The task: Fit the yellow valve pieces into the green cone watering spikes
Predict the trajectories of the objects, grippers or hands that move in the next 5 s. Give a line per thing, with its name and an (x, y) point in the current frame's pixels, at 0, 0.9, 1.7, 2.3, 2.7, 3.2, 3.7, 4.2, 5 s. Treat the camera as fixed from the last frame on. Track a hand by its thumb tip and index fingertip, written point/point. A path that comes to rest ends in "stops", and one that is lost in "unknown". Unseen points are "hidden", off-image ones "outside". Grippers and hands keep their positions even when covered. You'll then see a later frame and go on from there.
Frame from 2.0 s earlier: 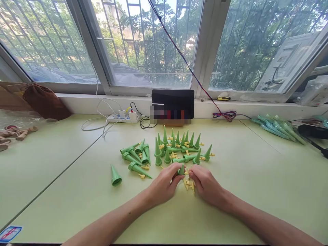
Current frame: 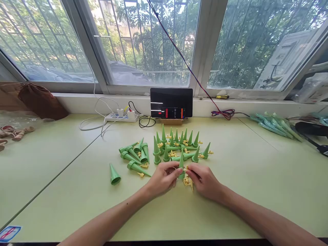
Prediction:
left hand: (184, 168)/(178, 177) (185, 164)/(177, 175) (183, 174)/(184, 174) (184, 174)/(189, 171) (186, 173)/(175, 180) (187, 173)/(182, 179) (188, 175)/(176, 180) (186, 175)/(175, 181) (184, 173)/(175, 178)
right hand: (188, 170)/(194, 180) (191, 169)/(187, 176) (190, 169)/(196, 181) (189, 169)/(195, 180) (189, 171)/(197, 181) (190, 172)/(193, 183) (189, 172)/(196, 183) (188, 171)/(197, 183) (188, 169)/(193, 180)

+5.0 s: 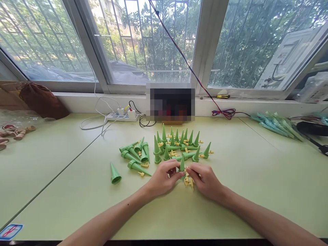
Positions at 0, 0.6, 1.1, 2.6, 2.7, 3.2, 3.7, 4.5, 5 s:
green cone watering spike: (182, 166) (176, 165) (173, 171) (173, 172) (173, 173) (172, 175) (174, 178) (172, 176) (173, 175)
yellow valve piece: hidden hidden hidden (188, 179) (188, 179) (188, 174) (186, 173) stops
left hand: (185, 172)/(176, 177) (180, 168)/(176, 156) (175, 172)/(178, 168) (178, 167)/(176, 176) (178, 167)/(176, 176) (185, 175)/(182, 174) (186, 175)/(182, 182) (182, 171)/(183, 177) (183, 171)/(183, 175)
right hand: (188, 169)/(193, 179) (191, 164)/(188, 165) (191, 164)/(190, 169) (187, 177)/(193, 184) (187, 177)/(193, 184) (189, 167)/(192, 174) (188, 168)/(191, 176) (187, 171)/(183, 169) (186, 172)/(187, 174)

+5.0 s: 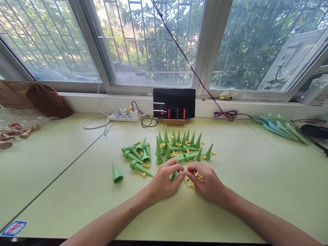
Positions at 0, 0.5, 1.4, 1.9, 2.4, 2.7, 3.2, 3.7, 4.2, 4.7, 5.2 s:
left hand: (185, 172)/(185, 176) (184, 170)/(184, 176) (179, 163)/(179, 170) (184, 169)/(180, 173) (184, 172)/(179, 176) (182, 172)/(181, 176) (183, 173)/(185, 176) (182, 169)/(185, 172) stops

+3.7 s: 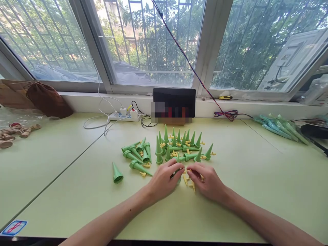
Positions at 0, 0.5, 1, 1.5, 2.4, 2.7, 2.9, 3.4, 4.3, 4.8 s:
green cone watering spike: (177, 174) (178, 175) (178, 175) (178, 174) (178, 173) (179, 173) (179, 173) (181, 171) (182, 170) (184, 171)
left hand: (182, 168)/(185, 172) (183, 169)/(186, 171) (182, 169)/(185, 171) (182, 168)/(185, 170) (181, 167)/(184, 170) (181, 167)/(184, 170) (181, 168)/(184, 170) (185, 181)/(187, 170) (182, 174)/(191, 169) (185, 180)/(191, 163)

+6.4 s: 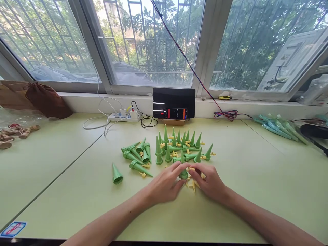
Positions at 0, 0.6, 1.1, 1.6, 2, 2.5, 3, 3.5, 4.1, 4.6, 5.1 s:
right hand: (190, 169)/(188, 174) (191, 169)/(187, 168) (191, 168)/(188, 168) (192, 167)/(189, 170) (192, 168)/(190, 167) (192, 166)/(190, 172) (191, 168)/(188, 169) (191, 167)/(189, 168) (191, 166)/(191, 174) (190, 168)/(189, 171) (191, 166)/(195, 178)

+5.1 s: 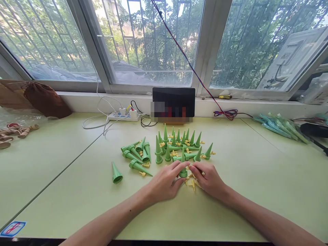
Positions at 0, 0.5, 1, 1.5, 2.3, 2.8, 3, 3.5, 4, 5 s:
right hand: (191, 166)/(195, 177) (190, 169)/(188, 170) (191, 167)/(197, 178) (190, 168)/(188, 170) (191, 168)/(192, 176) (190, 166)/(188, 172) (189, 169)/(188, 170) (190, 168)/(191, 174) (190, 169)/(191, 174) (190, 169)/(195, 177)

